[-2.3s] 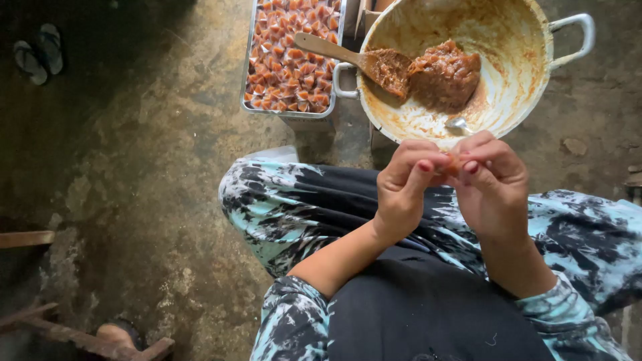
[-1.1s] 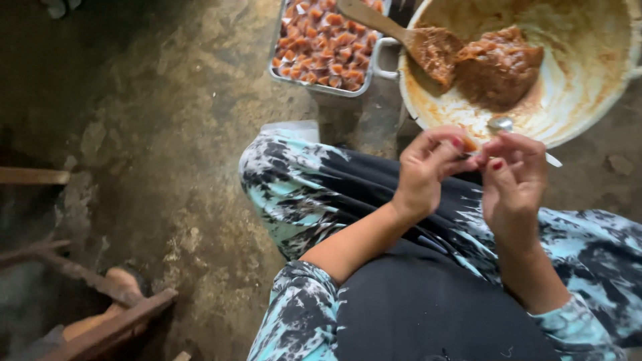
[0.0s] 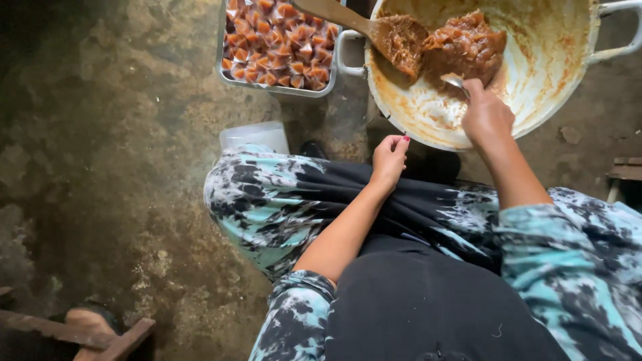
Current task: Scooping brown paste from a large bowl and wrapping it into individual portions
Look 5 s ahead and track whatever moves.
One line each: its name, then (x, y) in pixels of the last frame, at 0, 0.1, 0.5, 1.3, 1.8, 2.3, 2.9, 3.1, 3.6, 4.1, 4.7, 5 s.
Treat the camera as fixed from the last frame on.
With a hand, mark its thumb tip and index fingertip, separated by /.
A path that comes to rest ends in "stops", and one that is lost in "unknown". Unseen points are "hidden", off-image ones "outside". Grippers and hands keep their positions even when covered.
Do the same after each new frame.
small metal spoon: (460, 84) (448, 73) (437, 72) (448, 78) (443, 90) (454, 89) (449, 109) (442, 104) (463, 99) (456, 100) (452, 115) (440, 107)
small portion of brown paste: hidden hidden hidden hidden hidden hidden (444, 107) (432, 104) (443, 102) (443, 103) (433, 112) (430, 110)
left hand: (407, 139)/(408, 141) (410, 139)/(411, 142) (420, 143)/(415, 146) stops
right hand: (472, 101)/(467, 87) (460, 94)/(454, 79) (447, 89)/(440, 79) (461, 93)/(451, 78) (459, 104)/(447, 90) (466, 106)/(459, 93) (460, 124)/(447, 114) (454, 114)/(445, 98) (475, 105)/(465, 98) (458, 114)/(463, 114) (458, 122)/(454, 121) (450, 117)/(442, 105)

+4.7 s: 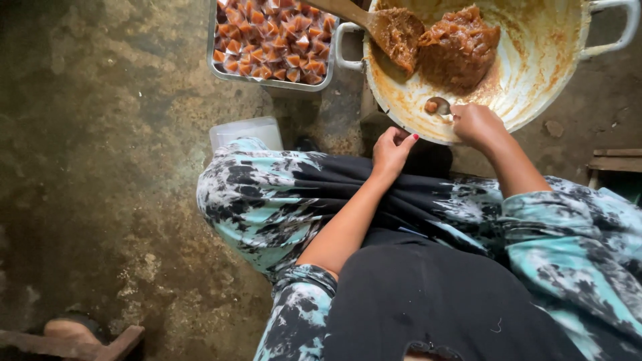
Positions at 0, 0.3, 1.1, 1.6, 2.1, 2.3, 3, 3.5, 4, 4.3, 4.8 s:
small metal spoon: (448, 109) (437, 102) (446, 95) (444, 106) (462, 114) (470, 123) (483, 135) (487, 133) (482, 134) (478, 133) (475, 136)
small portion of brown paste: (430, 106) (427, 105) (435, 96) (430, 105) (439, 103) (447, 107) (461, 116) (465, 114) (460, 115) (457, 116) (453, 116)
clear plastic wrapper: hidden hidden hidden hidden hidden hidden hidden hidden (397, 214) (382, 210) (362, 196)
left hand: (417, 136)/(407, 138) (416, 137)/(406, 139) (415, 135)/(405, 139) (415, 135)/(404, 138) (407, 202)/(399, 203) (388, 230)/(381, 214) (406, 230)/(404, 225) (401, 228)/(405, 230) (386, 216)/(391, 211) (369, 211)/(364, 215) (352, 191)/(362, 178)
right hand: (456, 116)/(451, 115) (448, 112)/(438, 99) (459, 110)/(451, 98) (452, 115)/(445, 108) (474, 129)/(463, 113) (479, 136)/(470, 120) (490, 149)/(482, 132) (493, 147)/(484, 130) (487, 146)/(480, 129) (484, 147)/(478, 129) (482, 149)/(474, 132)

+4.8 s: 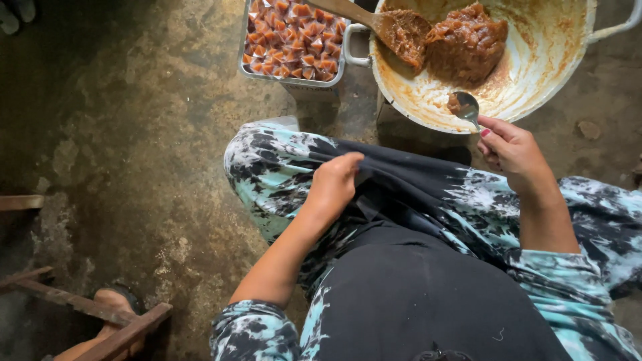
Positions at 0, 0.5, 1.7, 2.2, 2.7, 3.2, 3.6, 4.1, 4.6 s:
small metal spoon: (475, 120) (472, 125) (473, 142) (482, 120) (516, 83) (490, 100) (499, 109) stops
small portion of brown paste: (453, 103) (447, 102) (440, 120) (431, 125) (427, 119) (427, 123) (438, 135) (445, 143) (453, 136)
clear plastic wrapper: (362, 175) (417, 131) (440, 128) (430, 128) (425, 123) (426, 128) (439, 136) (445, 144) (449, 134)
left hand: (353, 170)/(363, 158) (411, 131)/(421, 109) (439, 132)/(433, 100) (422, 133)/(415, 99) (417, 128)/(407, 96) (408, 131)/(406, 101) (423, 134)/(420, 105) (429, 138)/(432, 111) (441, 156)/(449, 114)
right hand: (483, 133)/(476, 118) (474, 146)/(477, 119) (471, 152)/(478, 131) (494, 142)/(492, 125) (528, 109)/(527, 93) (466, 111)/(452, 103) (456, 134)/(448, 125) (469, 145)/(447, 130) (479, 147)/(458, 114)

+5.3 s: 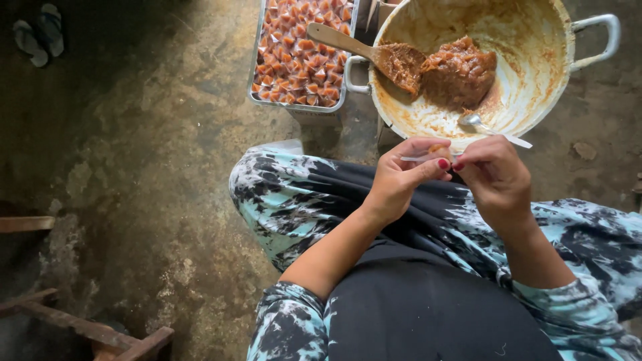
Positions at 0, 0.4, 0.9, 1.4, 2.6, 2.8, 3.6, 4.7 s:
small portion of brown paste: (438, 151) (447, 161) (451, 167) (446, 167) (451, 164) (449, 163) (449, 150) (466, 154)
clear plastic wrapper: (433, 154) (447, 163) (453, 170) (448, 171) (449, 181) (448, 179) (454, 162) (466, 154)
left hand: (443, 164)/(446, 144) (450, 176)/(453, 149) (444, 168)/(453, 151) (453, 180)/(453, 154) (440, 160)/(444, 155) (439, 156)/(440, 154) (439, 147)/(442, 137) (459, 168)/(458, 152)
right hand: (458, 160)/(461, 164) (476, 171)/(499, 152) (473, 169)/(429, 123) (457, 157)/(436, 123) (464, 156)/(456, 163) (466, 151)/(457, 156) (456, 157)/(459, 142) (474, 165)/(473, 157)

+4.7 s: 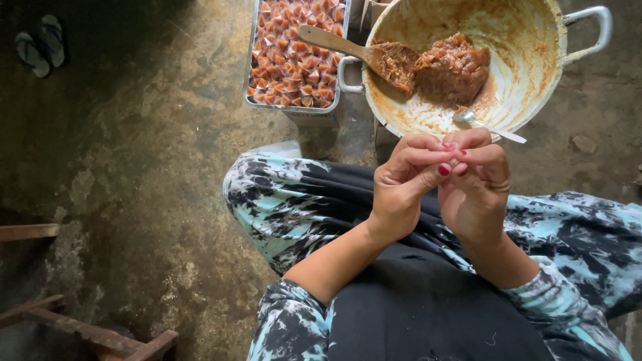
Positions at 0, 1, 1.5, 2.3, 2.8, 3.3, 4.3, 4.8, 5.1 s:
small portion of brown paste: (453, 153) (458, 154) (449, 158) (455, 154) (451, 153) (437, 139) (446, 143) (336, 109) (301, 73)
clear plastic wrapper: (453, 153) (458, 154) (449, 160) (455, 154) (451, 153) (437, 139) (446, 143) (336, 109) (301, 73)
left hand: (446, 167)/(445, 152) (452, 170)/(450, 154) (416, 147)/(432, 152) (447, 165)/(446, 151) (432, 149)/(439, 140) (426, 144)/(428, 128) (439, 161)/(440, 150) (331, 111)/(326, 106) (308, 74)/(294, 65)
right hand: (461, 164)/(460, 156) (471, 166)/(466, 163) (467, 154)/(460, 149) (462, 163)/(459, 159) (473, 146)/(460, 139) (445, 136)/(446, 132) (455, 154)/(456, 158) (449, 134)/(447, 126) (513, 145)/(510, 136)

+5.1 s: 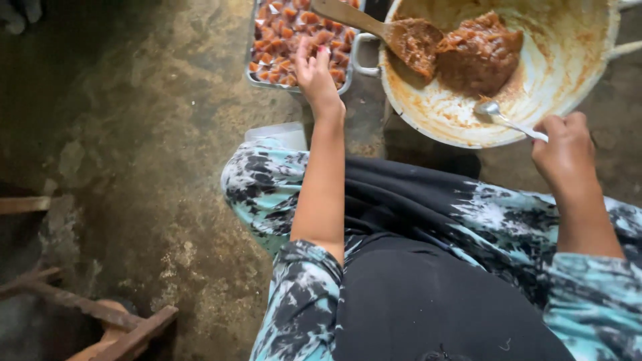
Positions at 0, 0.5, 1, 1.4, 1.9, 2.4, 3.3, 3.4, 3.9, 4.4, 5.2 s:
small metal spoon: (511, 123) (483, 87) (458, 66) (464, 77) (461, 82) (461, 79) (467, 85) (466, 88) (461, 93) (454, 97) (474, 107)
small portion of brown paste: hidden hidden hidden hidden hidden hidden hidden hidden (450, 93) (438, 100) (452, 100)
left hand: (322, 49)/(305, 38) (416, 134)/(414, 138) (426, 137)/(424, 142) stops
right hand: (539, 140)/(537, 130) (509, 109)/(488, 87) (465, 92)/(462, 69) (475, 96)/(470, 80) (472, 97)/(464, 83) (475, 97)/(465, 79) (480, 100)/(472, 85) (478, 104)/(471, 89) (475, 111)/(466, 93) (471, 106)/(457, 97) (486, 114)/(474, 108)

